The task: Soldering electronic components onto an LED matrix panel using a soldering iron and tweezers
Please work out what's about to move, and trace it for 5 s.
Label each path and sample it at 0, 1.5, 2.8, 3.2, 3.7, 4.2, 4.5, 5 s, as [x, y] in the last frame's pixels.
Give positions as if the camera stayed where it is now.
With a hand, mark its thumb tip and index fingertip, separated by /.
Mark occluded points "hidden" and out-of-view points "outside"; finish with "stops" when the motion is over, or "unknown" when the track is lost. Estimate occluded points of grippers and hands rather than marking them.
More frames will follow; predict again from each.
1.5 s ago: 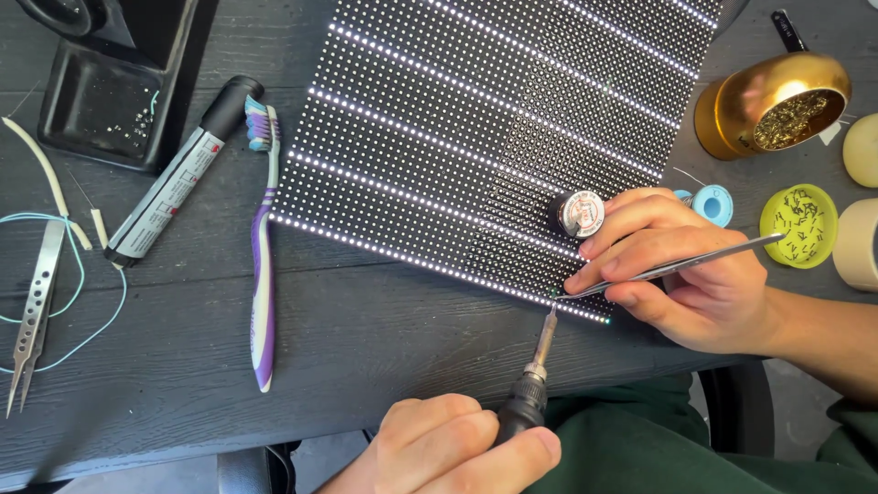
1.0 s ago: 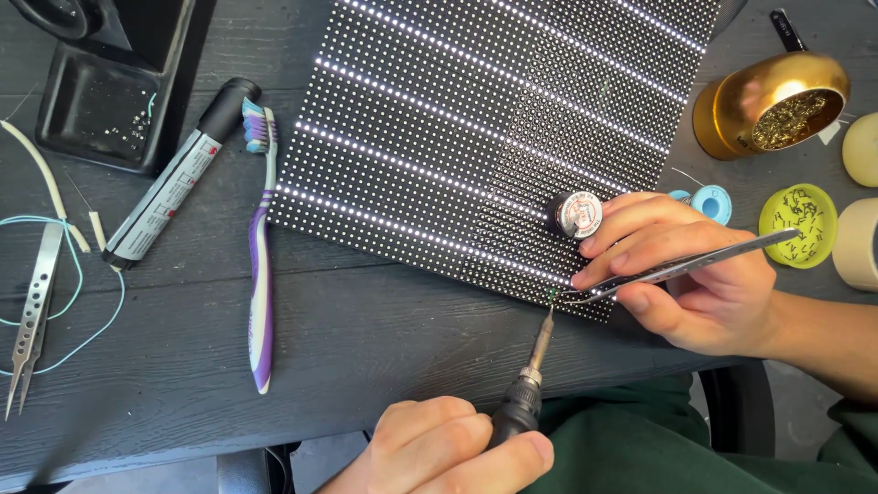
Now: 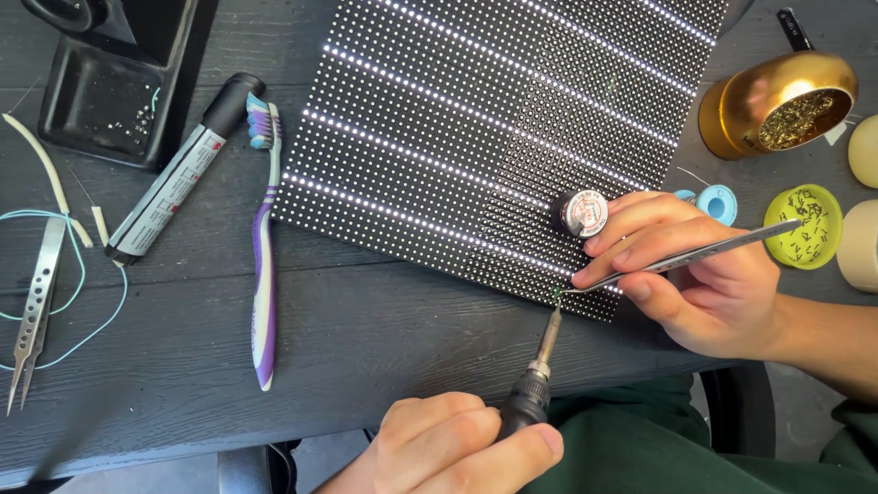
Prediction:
black-handled soldering iron: [525, 408] [525, 409] [512, 402] [416, 383] [419, 371] stops
left hand: [514, 475]/[551, 435] [513, 463]/[544, 440] [507, 469]/[539, 433] [425, 383]/[374, 351] [434, 365]/[386, 340] [431, 363]/[384, 336] stops
right hand: [633, 280]/[619, 269] [629, 282]/[618, 271] [622, 289]/[605, 282] [635, 289]/[627, 275] [635, 286]/[627, 272] [634, 287]/[627, 274] [636, 287]/[629, 274] [633, 287]/[613, 281]

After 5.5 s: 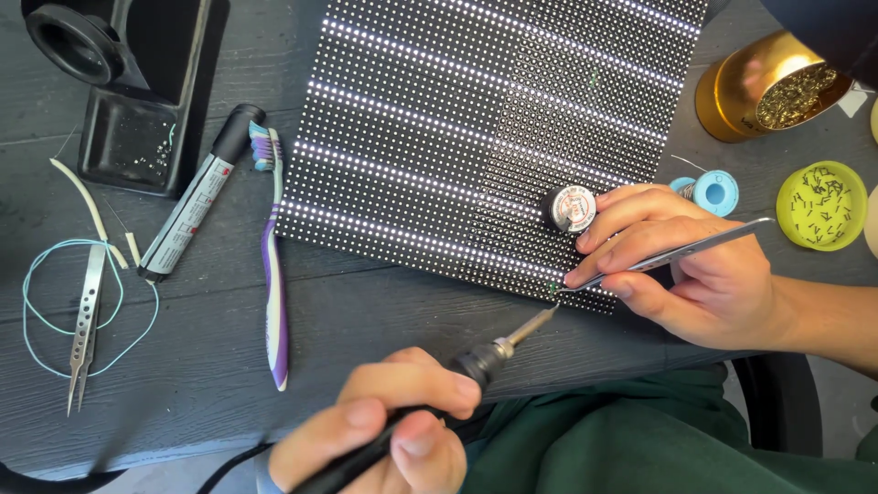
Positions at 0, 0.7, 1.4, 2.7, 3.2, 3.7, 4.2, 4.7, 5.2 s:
black-handled soldering iron: [425, 405] [434, 414] [413, 444] outside [402, 390] [420, 374] [427, 372] [421, 360] [421, 356]
curved-tip metal tweezers: [668, 255] [673, 256] [747, 282] [694, 289] stops
blue spool of solder wire: [708, 192] [708, 192] [708, 192] [628, 297] [631, 302] [619, 304] [614, 306] stops
left hand: [408, 427]/[358, 418] [413, 438]/[371, 427] [378, 440]/[348, 409] [323, 484]/[307, 466] [410, 430]/[383, 417] [383, 427]/[400, 417] [393, 422]/[406, 417] [376, 413]/[391, 401] [375, 407]/[387, 397]
right hand: [613, 278]/[602, 271] [619, 285]/[613, 266] [722, 297]/[705, 275] [615, 325]/[604, 299] [597, 310]/[594, 286] [595, 320]/[583, 297] [591, 320]/[578, 298] stops

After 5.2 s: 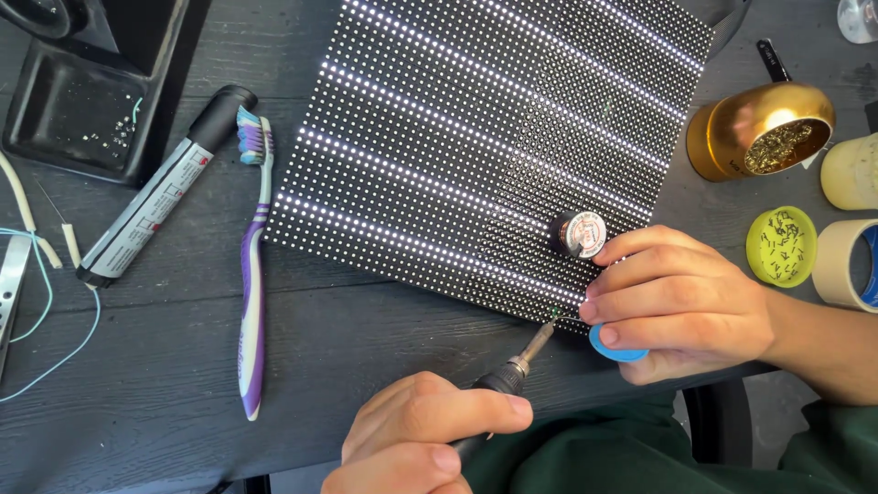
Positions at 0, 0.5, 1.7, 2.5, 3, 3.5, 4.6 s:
black-handled soldering iron: [477, 413] [480, 413] [485, 473] outside outside [466, 455] [479, 432]
curved-tip metal tweezers: [704, 328] [704, 328] [704, 328] [808, 356] [777, 360] [694, 354] [663, 350]
blue spool of solder wire: [619, 340] [619, 339] [719, 236] [696, 234] stops
left hand: [433, 482]/[433, 462] [437, 476]/[431, 463] outside/[418, 493] outside outside outside [465, 492]/[507, 451]
right hand: [606, 355]/[602, 335] [607, 349]/[602, 334] [712, 253]/[729, 222] [793, 381]/[772, 363] [718, 372]/[684, 341] [648, 343]/[621, 317] [614, 337]/[614, 329]

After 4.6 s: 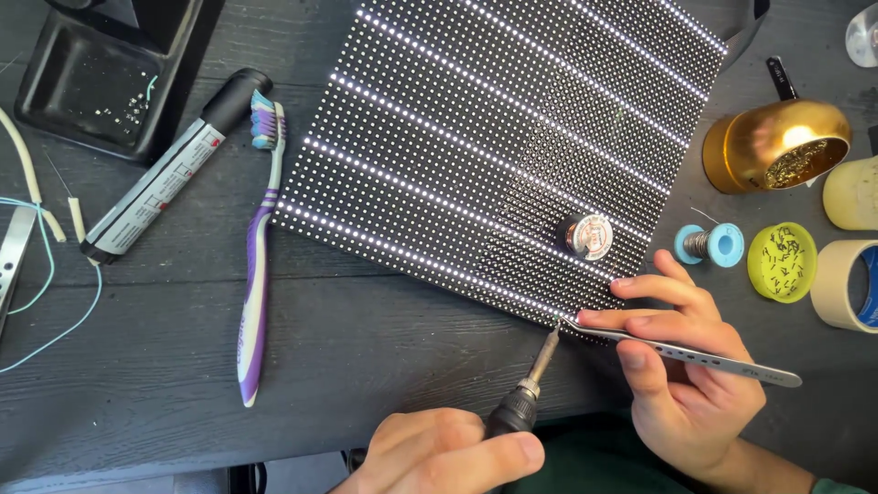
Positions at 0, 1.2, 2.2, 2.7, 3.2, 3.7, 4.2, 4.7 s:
left hand: [492, 484]/[531, 447] [484, 485]/[527, 443] [476, 492]/[522, 441] [485, 482]/[526, 442] [491, 475]/[525, 435] stops

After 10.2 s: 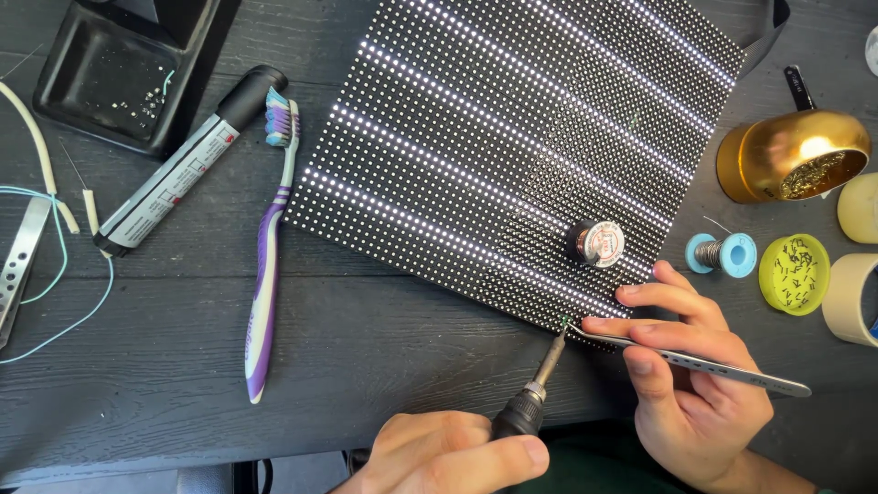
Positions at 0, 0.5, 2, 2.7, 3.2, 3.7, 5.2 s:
black-handled soldering iron: [514, 424] [516, 428] [514, 424] [513, 431] [523, 434] outside hidden
curved-tip metal tweezers: [694, 361] [696, 362] [693, 362] [696, 362] [705, 364] [764, 389] hidden
gold soldering tip cleaner with brass wool: [793, 156] [793, 156] [793, 156] [793, 156] [793, 156] [793, 156] [757, 332]
left hand: [502, 486]/[538, 450] [499, 491]/[537, 454] [502, 486]/[542, 447] [502, 482]/[540, 458] [520, 484]/[546, 457] outside unknown
right hand: [644, 347]/[642, 336] [646, 348]/[643, 336] [645, 349]/[642, 338] [645, 349]/[646, 338] [657, 350]/[648, 338] [709, 375]/[716, 356] [853, 493]/outside

